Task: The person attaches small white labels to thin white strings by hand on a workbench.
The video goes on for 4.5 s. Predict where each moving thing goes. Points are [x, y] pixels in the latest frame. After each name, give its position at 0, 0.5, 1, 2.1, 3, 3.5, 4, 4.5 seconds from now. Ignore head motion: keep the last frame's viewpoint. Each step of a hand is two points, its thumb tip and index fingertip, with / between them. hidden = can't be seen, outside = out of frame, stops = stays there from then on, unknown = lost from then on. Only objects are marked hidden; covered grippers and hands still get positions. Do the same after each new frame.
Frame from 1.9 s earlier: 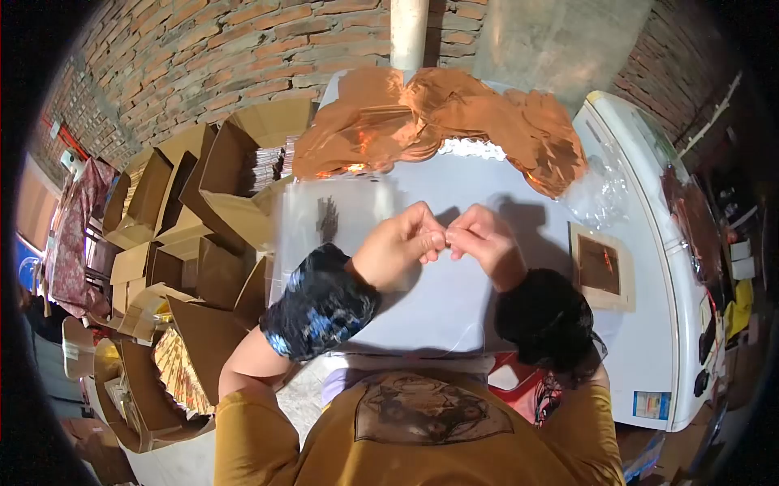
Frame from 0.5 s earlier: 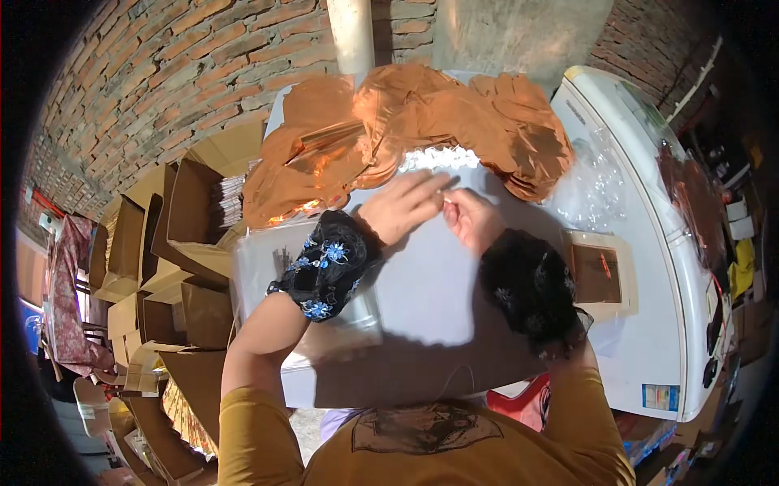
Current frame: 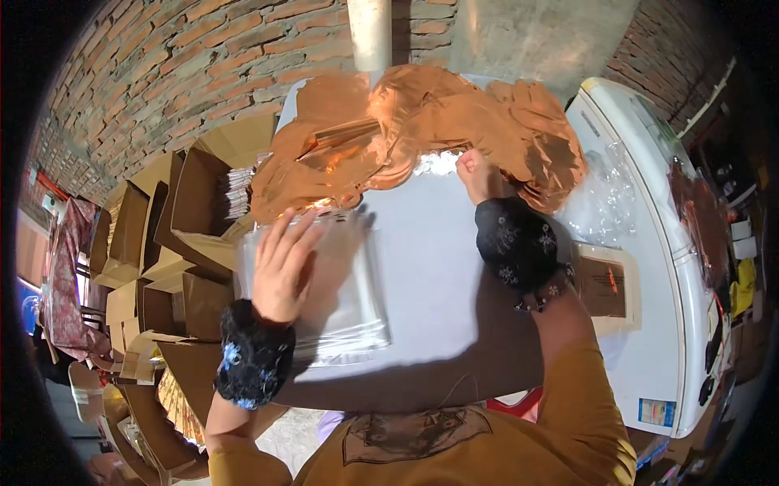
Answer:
thin white string: [463, 379] [457, 388] [451, 395] [433, 386] [410, 395] [488, 364] [473, 342] [452, 355]
left hand: [305, 255]/[319, 228] [270, 326]/[276, 303] [394, 398]/[403, 384] [403, 331]/[434, 293] [334, 222]/[354, 208] [313, 204]/[350, 177] [377, 301]/[399, 307] [323, 268]/[348, 258]
right hand: [458, 161]/[464, 162] [468, 184]/[471, 183] [466, 387]/[471, 383] [448, 305]/[441, 316] [431, 386]/[402, 380] [475, 260]/[470, 283] [484, 222]/[481, 243] [427, 272]/[427, 279]

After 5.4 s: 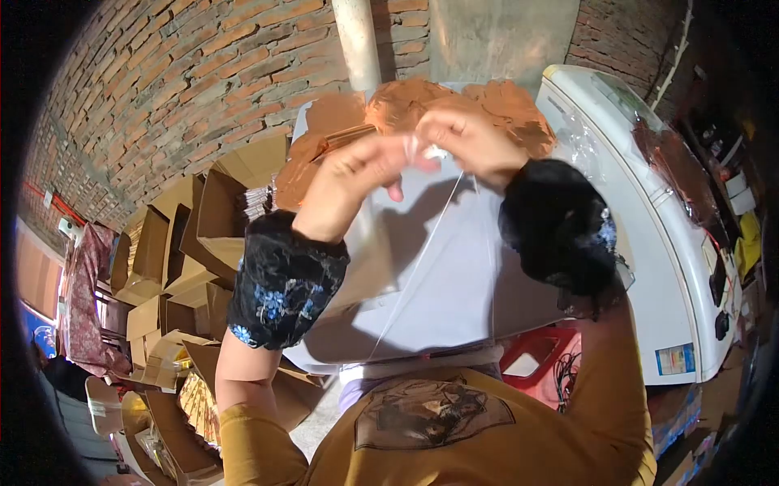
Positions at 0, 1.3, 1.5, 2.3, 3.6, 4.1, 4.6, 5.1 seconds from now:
thin white string: [441, 217] [432, 191] [434, 188] [387, 128] [394, 198] [400, 196] [411, 212] [418, 245]
left hand: [396, 149]/[413, 138] [365, 98]/[414, 144] [350, 97]/[414, 122] [350, 107]/[386, 124] [360, 171]/[407, 192] [379, 189]/[409, 195] [404, 224]/[406, 221] [415, 250]/[418, 251]
right hand: [420, 136]/[416, 153] [424, 133]/[417, 146] [425, 122]/[417, 135] [410, 155]/[407, 166] [412, 191]/[413, 199] [416, 208]/[409, 218] [418, 224]/[416, 225] [424, 254]/[421, 241]

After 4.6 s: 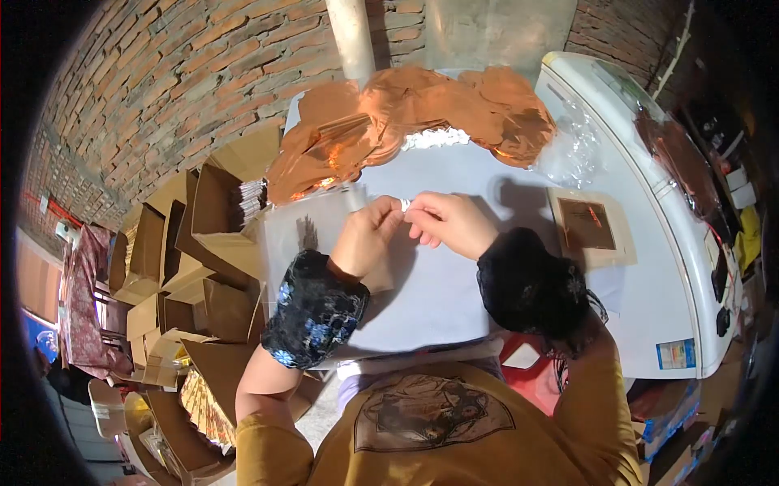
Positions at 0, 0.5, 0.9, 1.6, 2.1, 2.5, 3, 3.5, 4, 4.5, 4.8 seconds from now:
thin white string: [405, 205] [413, 240] [421, 233] [421, 228] [408, 217] [420, 220] [420, 229] [418, 226] [416, 231] [414, 235] hidden
left hand: [398, 218]/[400, 214] [411, 245]/[414, 246] [423, 243]/[424, 223] [422, 236]/[425, 220] [374, 200]/[415, 210] [409, 214]/[415, 217] [409, 230]/[410, 225] [410, 228]/[413, 227] [409, 232]/[410, 230] [404, 229]/[409, 229] [409, 244]/[411, 239]
right hand: [413, 218]/[412, 219] [420, 249]/[416, 236] [430, 237]/[435, 232] [435, 229]/[440, 224] [429, 219]/[429, 212] [432, 220]/[432, 214] [430, 218]/[426, 223] [425, 230]/[423, 219] [418, 224]/[419, 225] [421, 230]/[420, 223] [431, 225]/[423, 230]

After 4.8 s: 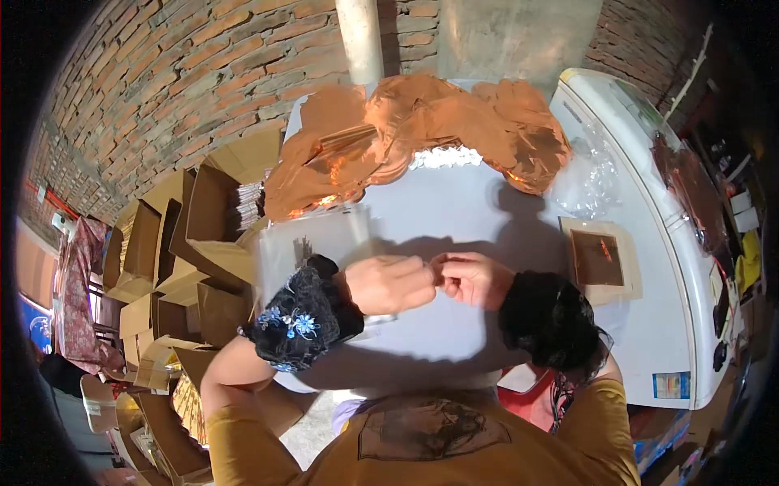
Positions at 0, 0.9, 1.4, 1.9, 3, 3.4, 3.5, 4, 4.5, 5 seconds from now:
thin white string: hidden hidden hidden hidden hidden hidden hidden [419, 374] [423, 380] [414, 321]
left hand: [416, 287]/[419, 283] [334, 234]/[345, 206] [316, 304]/[319, 281] [406, 406]/[413, 397] [427, 405]/[435, 395] [405, 397]/[413, 391] [397, 391]/[405, 386] [407, 384]/[413, 376] [411, 378]/[411, 375] [394, 281]/[394, 282]
right hand: [441, 264]/[431, 269] [465, 150]/[469, 153] [485, 213]/[484, 220] [458, 391]/[457, 379] [444, 390]/[445, 384] [444, 397]/[441, 390] [441, 398]/[439, 394] [430, 379]/[434, 376] [438, 383]/[439, 378] [426, 301]/[414, 318]

